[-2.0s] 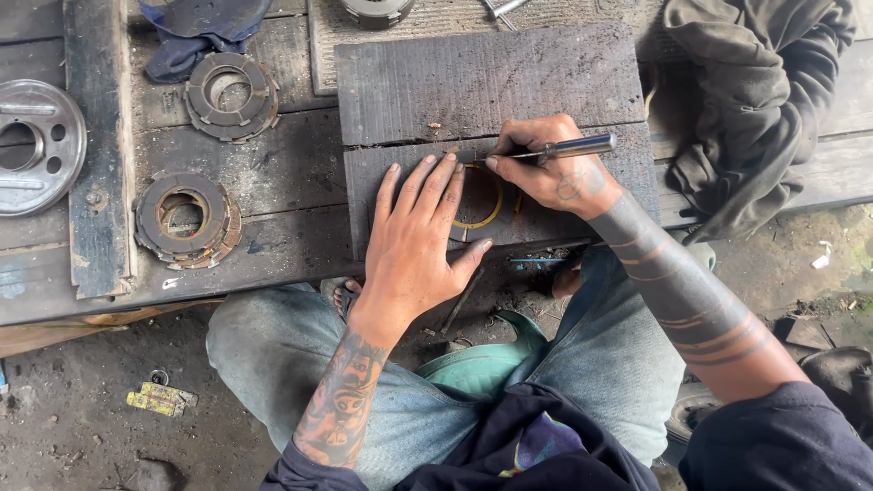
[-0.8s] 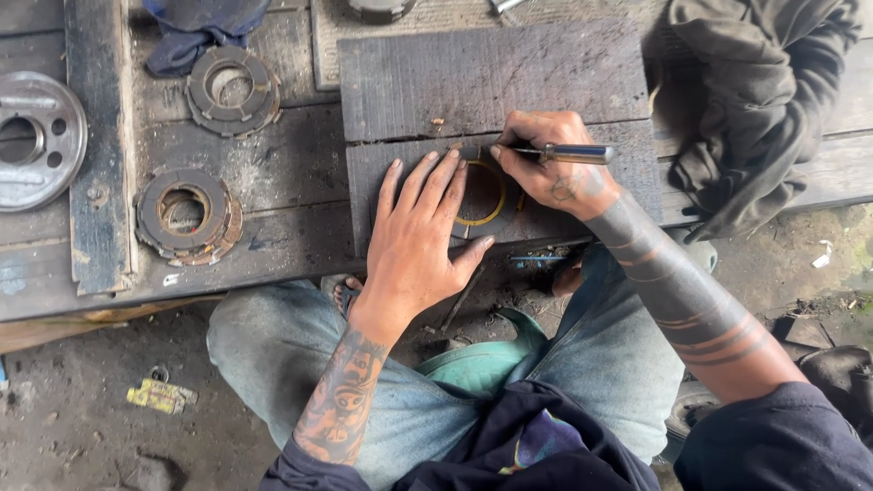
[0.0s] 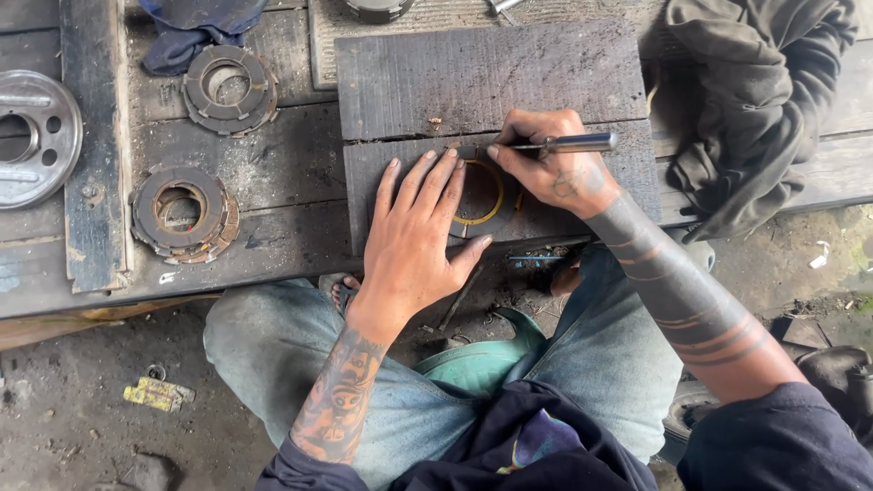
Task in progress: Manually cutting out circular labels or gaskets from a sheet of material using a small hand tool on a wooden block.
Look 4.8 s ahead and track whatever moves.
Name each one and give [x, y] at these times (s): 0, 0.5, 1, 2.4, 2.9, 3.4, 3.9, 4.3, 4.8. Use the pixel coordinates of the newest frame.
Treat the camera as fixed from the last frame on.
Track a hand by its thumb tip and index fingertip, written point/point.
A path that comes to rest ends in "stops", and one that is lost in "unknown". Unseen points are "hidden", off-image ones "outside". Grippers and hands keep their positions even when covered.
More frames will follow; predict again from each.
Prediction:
small hand tool with dark handle and thin metal shaft: [559, 145] [559, 144] [556, 137] [586, 108] [539, 136] [524, 155] [534, 147] [534, 170] [531, 158]
dark friction disc with yellow inner rim: [472, 191] [472, 191] [473, 194] [471, 213] [452, 198] stops
left hand: [490, 239]/[463, 165] [488, 239]/[462, 163] [489, 242]/[464, 167] [489, 273]/[448, 168] [474, 258]/[430, 150] [471, 246]/[440, 156] stops
right hand: [495, 152]/[502, 149] [495, 149]/[502, 151] [498, 139]/[500, 135] [527, 103]/[531, 108] [481, 148]/[486, 151] [472, 157]/[478, 155] [477, 158]/[482, 156] [479, 171]/[485, 164] [476, 166]/[482, 160]

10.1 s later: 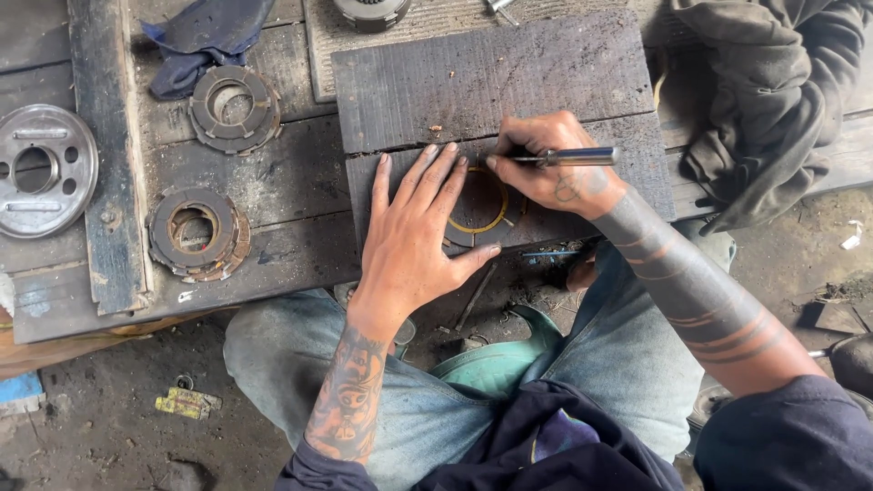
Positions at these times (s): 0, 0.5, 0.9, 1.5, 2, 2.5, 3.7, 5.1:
small hand tool with dark handle and thin metal shaft: [559, 158] [556, 159] [558, 160] [591, 137] [629, 131] [629, 133] [549, 169] [551, 162]
dark friction disc with yellow inner rim: [476, 200] [476, 199] [474, 198] [474, 202] [485, 213] [491, 233] [466, 203] [468, 197]
left hand: [500, 250]/[465, 165] [498, 250]/[463, 166] [496, 250]/[461, 165] [513, 258]/[446, 148] [493, 256]/[474, 184] [523, 277]/[469, 210] [494, 252]/[456, 165] [495, 247]/[459, 164]
right hand: [495, 163]/[503, 162] [497, 164]/[504, 162] [496, 175]/[504, 172] [515, 127]/[520, 127] [573, 96]/[582, 104] [576, 116]/[580, 117] [492, 171]/[500, 170] [496, 162]/[503, 159]

